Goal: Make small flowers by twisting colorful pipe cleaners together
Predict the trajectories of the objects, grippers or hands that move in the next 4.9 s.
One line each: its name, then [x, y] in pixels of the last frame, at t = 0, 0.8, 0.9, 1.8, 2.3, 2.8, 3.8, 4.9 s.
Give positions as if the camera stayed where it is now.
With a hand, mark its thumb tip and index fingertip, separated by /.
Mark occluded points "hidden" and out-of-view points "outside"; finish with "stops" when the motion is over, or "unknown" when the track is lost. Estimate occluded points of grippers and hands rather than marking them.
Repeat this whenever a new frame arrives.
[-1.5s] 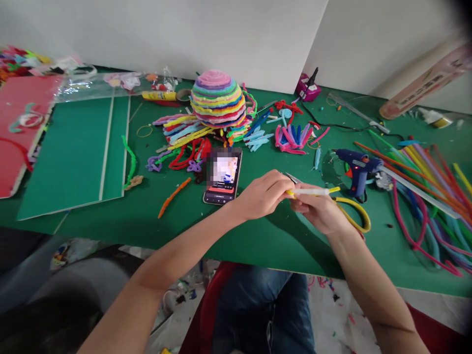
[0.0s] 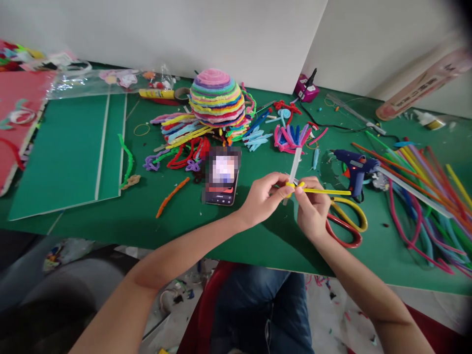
yellow pipe cleaner: [310, 191] [298, 214] [300, 217] [291, 171] [297, 177] [288, 178] [290, 180] [291, 181]
translucent glue stick: [294, 172] [302, 185] [301, 184] [300, 201] stops
left hand: [298, 187]/[291, 188] [297, 193]/[292, 201] [296, 195]/[292, 203] [278, 164]/[280, 163] [282, 171]/[280, 175] [285, 173]/[275, 172] [293, 183]/[281, 178] [293, 184]/[282, 179]
right hand: [298, 189]/[298, 191] [299, 181]/[297, 187] [307, 174]/[304, 179] [314, 169]/[302, 170] [326, 177]/[318, 173] [299, 195]/[287, 193] [297, 190]/[290, 190] [297, 189]/[299, 189]

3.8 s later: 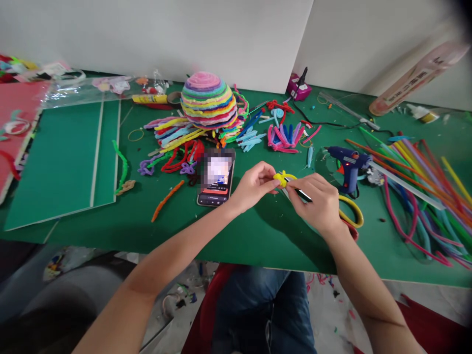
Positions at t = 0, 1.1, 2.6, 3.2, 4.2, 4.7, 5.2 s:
yellow pipe cleaner: [283, 179] [284, 180] [282, 177] [287, 183] [286, 181] [275, 187] [276, 186]
left hand: [286, 181]/[274, 177] [285, 183]/[275, 178] [279, 177]/[277, 176] [291, 189]/[279, 187] [285, 189]/[275, 189] [278, 191]/[275, 191] [281, 190]/[274, 189]
right hand: [291, 188]/[283, 189] [290, 187]/[292, 187] [282, 186]/[284, 187] [279, 199]/[284, 197] [301, 174]/[302, 178] [282, 194]/[278, 184] [280, 193]/[282, 195]

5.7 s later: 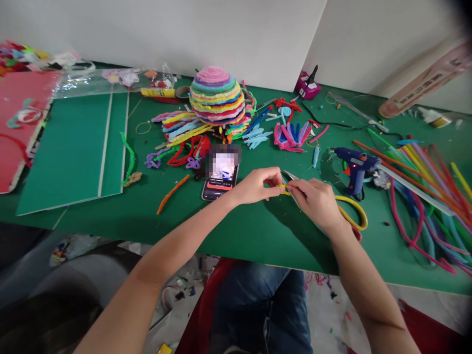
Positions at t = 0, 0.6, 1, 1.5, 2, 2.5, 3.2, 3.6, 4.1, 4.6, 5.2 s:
yellow pipe cleaner: [285, 189] [285, 181] [289, 177] [291, 178] [289, 181] [284, 185] [279, 186] [278, 186] [284, 181] [281, 180] [286, 178]
left hand: [287, 190]/[280, 189] [289, 178]/[278, 179] [288, 177]/[288, 173] [289, 183]/[293, 174] [289, 190]/[293, 177] [287, 192]/[292, 183] [282, 191]/[284, 186] [283, 190]/[284, 187] [291, 191]/[292, 176] [293, 180]/[282, 192] [293, 184]/[281, 188]

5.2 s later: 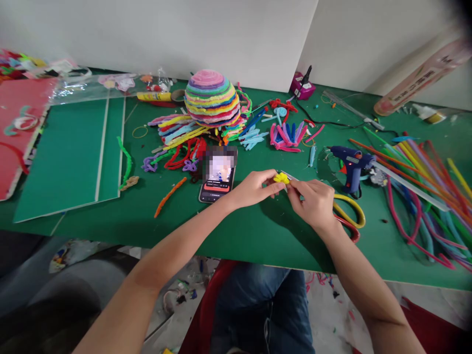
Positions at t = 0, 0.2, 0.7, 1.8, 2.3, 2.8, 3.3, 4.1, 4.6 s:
left hand: [288, 184]/[277, 188] [282, 170]/[280, 184] [285, 182]/[285, 185] [278, 185]/[275, 190] [286, 187]/[282, 194] [276, 186]/[265, 198] [276, 174]/[278, 190] [281, 184]/[283, 194] [282, 185]/[279, 186]
right hand: [290, 186]/[289, 188] [290, 185]/[289, 186] [290, 187]/[289, 190] [287, 190]/[284, 195] [289, 188]/[287, 193] [283, 191]/[282, 196] [288, 187]/[287, 192] [289, 183]/[286, 183] [285, 180]/[282, 189]

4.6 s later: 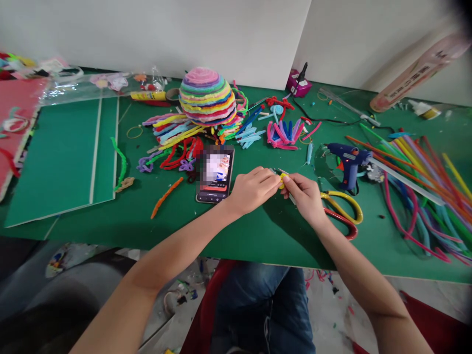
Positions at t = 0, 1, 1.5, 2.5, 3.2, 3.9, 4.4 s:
left hand: [279, 182]/[276, 184] [281, 176]/[274, 178] [279, 175]/[278, 177] [276, 175]/[274, 185] [276, 179]/[270, 192] [273, 176]/[269, 189] [278, 177]/[277, 193]
right hand: [282, 177]/[280, 187] [284, 178]/[286, 187] [278, 180]/[278, 175] [281, 177]/[279, 177] [279, 179]/[280, 170] [278, 180]/[280, 185] [281, 179]/[279, 179]

